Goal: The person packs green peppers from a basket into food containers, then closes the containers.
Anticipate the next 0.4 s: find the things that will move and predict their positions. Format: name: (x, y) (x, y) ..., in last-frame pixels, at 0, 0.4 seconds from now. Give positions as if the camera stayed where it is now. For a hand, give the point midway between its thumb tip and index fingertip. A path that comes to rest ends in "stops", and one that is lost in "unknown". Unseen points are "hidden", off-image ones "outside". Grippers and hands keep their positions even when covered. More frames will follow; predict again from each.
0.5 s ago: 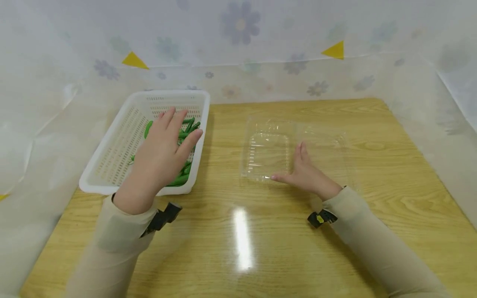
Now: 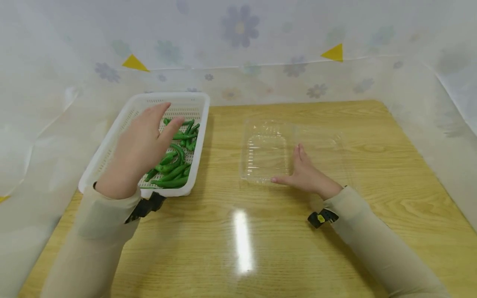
left hand: (178, 110) (169, 102)

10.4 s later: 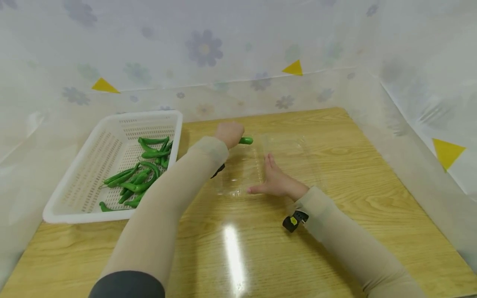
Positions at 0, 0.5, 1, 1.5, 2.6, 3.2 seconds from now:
curved green pepper: (244, 141) (247, 140) (249, 146) (250, 149) (249, 148) (245, 147)
left hand: (240, 139) (246, 139) (247, 146) stops

